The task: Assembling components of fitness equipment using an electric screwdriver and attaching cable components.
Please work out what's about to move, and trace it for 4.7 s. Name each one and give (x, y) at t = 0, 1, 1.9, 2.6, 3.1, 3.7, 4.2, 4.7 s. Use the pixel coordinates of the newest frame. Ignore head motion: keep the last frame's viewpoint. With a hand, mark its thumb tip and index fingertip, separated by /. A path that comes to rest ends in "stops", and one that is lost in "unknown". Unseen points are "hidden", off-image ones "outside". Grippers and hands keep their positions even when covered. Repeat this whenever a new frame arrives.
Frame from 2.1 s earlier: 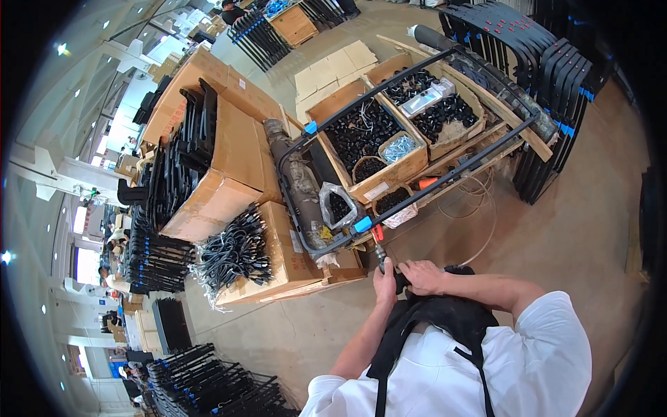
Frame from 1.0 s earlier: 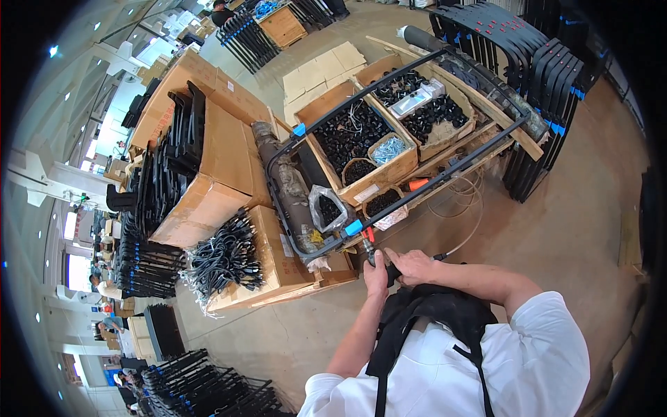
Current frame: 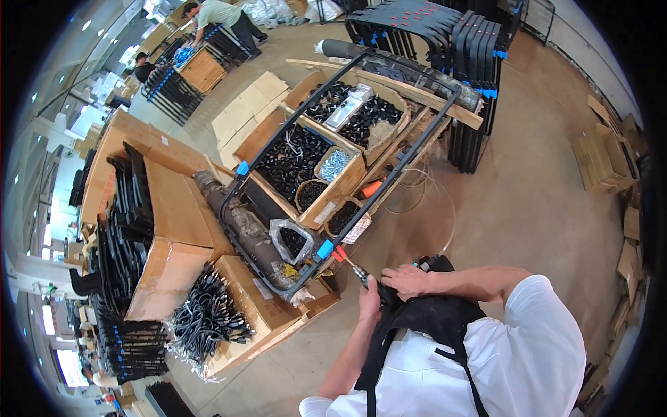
black pneumatic screwdriver with air hose: (384, 293) (418, 141) (430, 135) stops
black tubular metal frame with blue clips: (344, 172) (347, 147) (354, 163) stops
left hand: (369, 276)/(377, 280) (380, 204)/(386, 212) (389, 137)/(383, 128) (360, 136)/(347, 128) (368, 140)/(357, 132) (373, 123)/(363, 113) (378, 125)/(365, 116) (385, 148)/(384, 143)
right hand: (399, 292)/(383, 280) (430, 151)/(428, 137) (419, 110)/(417, 112) (368, 128)/(358, 121) (373, 134)/(362, 127) (379, 117)/(373, 109) (378, 124)/(369, 112) (396, 131)/(394, 129)

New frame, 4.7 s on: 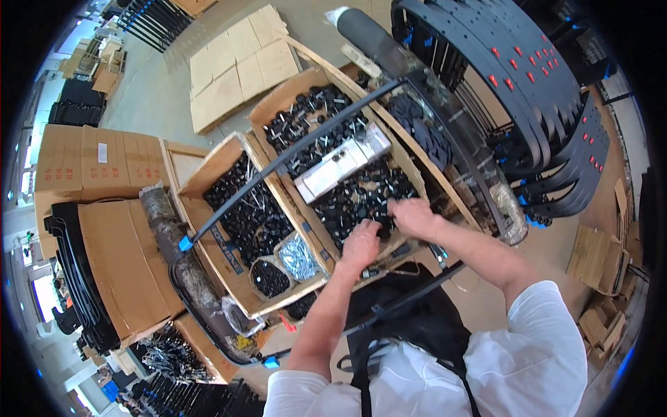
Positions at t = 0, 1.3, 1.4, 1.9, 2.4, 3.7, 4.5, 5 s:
black tubular metal frame with blue clips: (333, 229) (347, 231) (351, 232) (343, 226) (343, 222) (331, 221) (329, 227) (328, 232)
black knob with threaded stem: (392, 207) (501, 230) (503, 230) (506, 226) (502, 229) (504, 240) (499, 232) (496, 232)
black knob with threaded stem: (372, 224) (419, 198) (423, 184) (401, 75) (403, 70) (407, 74) (398, 77) (398, 77)
left hand: (375, 240)/(378, 228) (405, 195)/(407, 183) (406, 181)/(407, 169) (386, 80)/(384, 67) (388, 80)/(390, 68) (408, 78)/(411, 71) (325, 66)/(306, 65) (318, 64)/(300, 63)
right hand: (399, 221)/(400, 213) (492, 244)/(496, 232) (494, 243)/(500, 232) (493, 246)/(503, 237) (491, 243)/(505, 234) (500, 256)/(511, 245) (495, 234)/(507, 244) (491, 233)/(504, 246)

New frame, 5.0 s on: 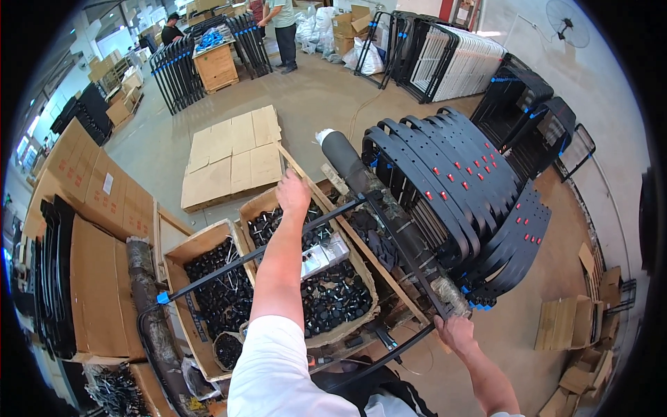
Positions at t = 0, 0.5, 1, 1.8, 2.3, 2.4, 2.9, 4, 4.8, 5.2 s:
black tubular metal frame with blue clips: (292, 318) (297, 316) (293, 312) (296, 312) (299, 309) (298, 311) (292, 316) (295, 309) (271, 323) (271, 323)
black knob with threaded stem: (361, 197) (374, 185) (365, 188) (370, 189) (370, 188) (370, 191) (367, 198) stops
black round knob bolt: hidden hidden hidden hidden hidden hidden hidden hidden (313, 339) (275, 347)
black round knob bolt: hidden hidden hidden hidden hidden hidden hidden hidden (327, 330) (341, 333)
left hand: (306, 178)/(293, 174) (371, 202)/(373, 185) (368, 202)/(362, 188) (364, 202)/(363, 197) (369, 197)/(366, 191) (368, 199)/(366, 194) (371, 271)/(367, 265) (304, 224)/(299, 220) (324, 342)/(315, 331) (281, 350)/(281, 340)
right hand: (437, 320)/(450, 330) (437, 328)/(455, 327) (434, 329)/(448, 319) (434, 324)/(451, 328) (438, 334)/(452, 328) (441, 339)/(455, 332) (440, 320)/(452, 324) (444, 323)/(454, 328) (320, 336)/(322, 324) (339, 328)/(337, 330)

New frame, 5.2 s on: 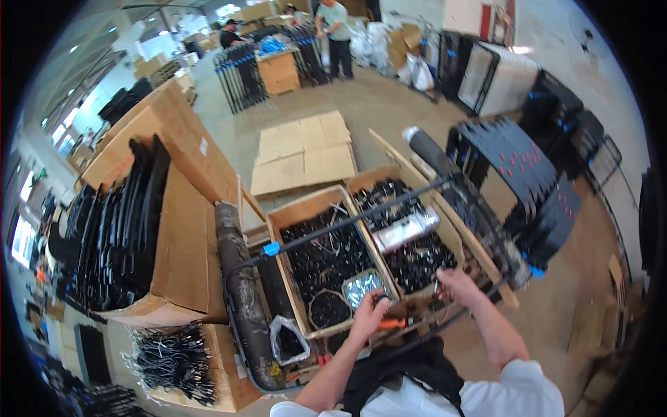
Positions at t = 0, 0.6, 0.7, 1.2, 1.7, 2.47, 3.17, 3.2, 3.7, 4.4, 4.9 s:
black round knob bolt: (379, 299) (395, 335) (397, 335) (391, 335) (402, 334) (425, 331) (426, 331) (426, 331) (399, 336) (412, 345) (421, 337)
black round knob bolt: (439, 281) (372, 205) (367, 206) (361, 208) (358, 211) (359, 219) (359, 215) (360, 216) (365, 210) (367, 213) (358, 212)
left hand: (386, 300)/(384, 294) (400, 338)/(393, 329) (402, 339)/(395, 330) (395, 339)/(389, 331) (407, 339)/(401, 327) (431, 340)/(428, 327) (429, 338)/(428, 325) (429, 337)/(428, 325) (403, 341)/(397, 330) (414, 352)/(411, 340) (424, 350)/(429, 338)
right hand: (438, 275)/(434, 280) (362, 211)/(354, 203) (361, 211)/(352, 206) (351, 213)/(352, 207) (348, 213)/(358, 205) (348, 208)/(355, 200) (358, 210)/(357, 201) (358, 210)/(356, 200) (368, 214)/(365, 207) (352, 209)/(351, 208) (344, 210)/(347, 207)

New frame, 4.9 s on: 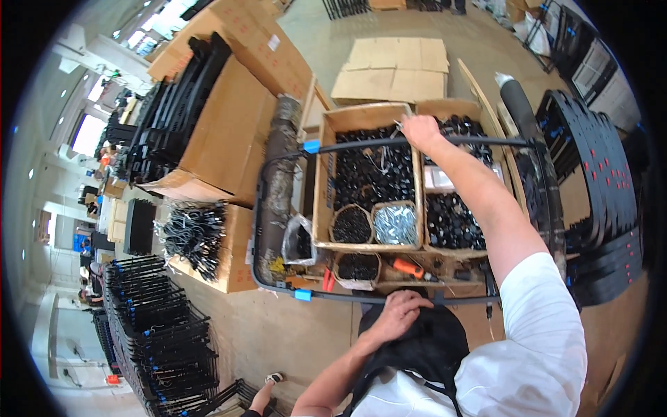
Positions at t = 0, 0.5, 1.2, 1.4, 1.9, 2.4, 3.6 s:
black round knob bolt: (406, 129) (395, 130) (412, 134) (412, 134) (414, 136) (405, 137) (391, 148)
left hand: (417, 313)/(429, 304) (418, 305)/(425, 297) (430, 298)/(434, 293) (435, 299)/(437, 293) (424, 306)/(431, 292) (427, 294)/(430, 280) (287, 291)/(286, 285)
right hand: (404, 127)/(409, 125) (404, 129)/(416, 124) (426, 136)/(426, 125) (429, 133)/(429, 126) (427, 130)/(427, 123) (420, 134)/(419, 127) (413, 290)/(419, 277)

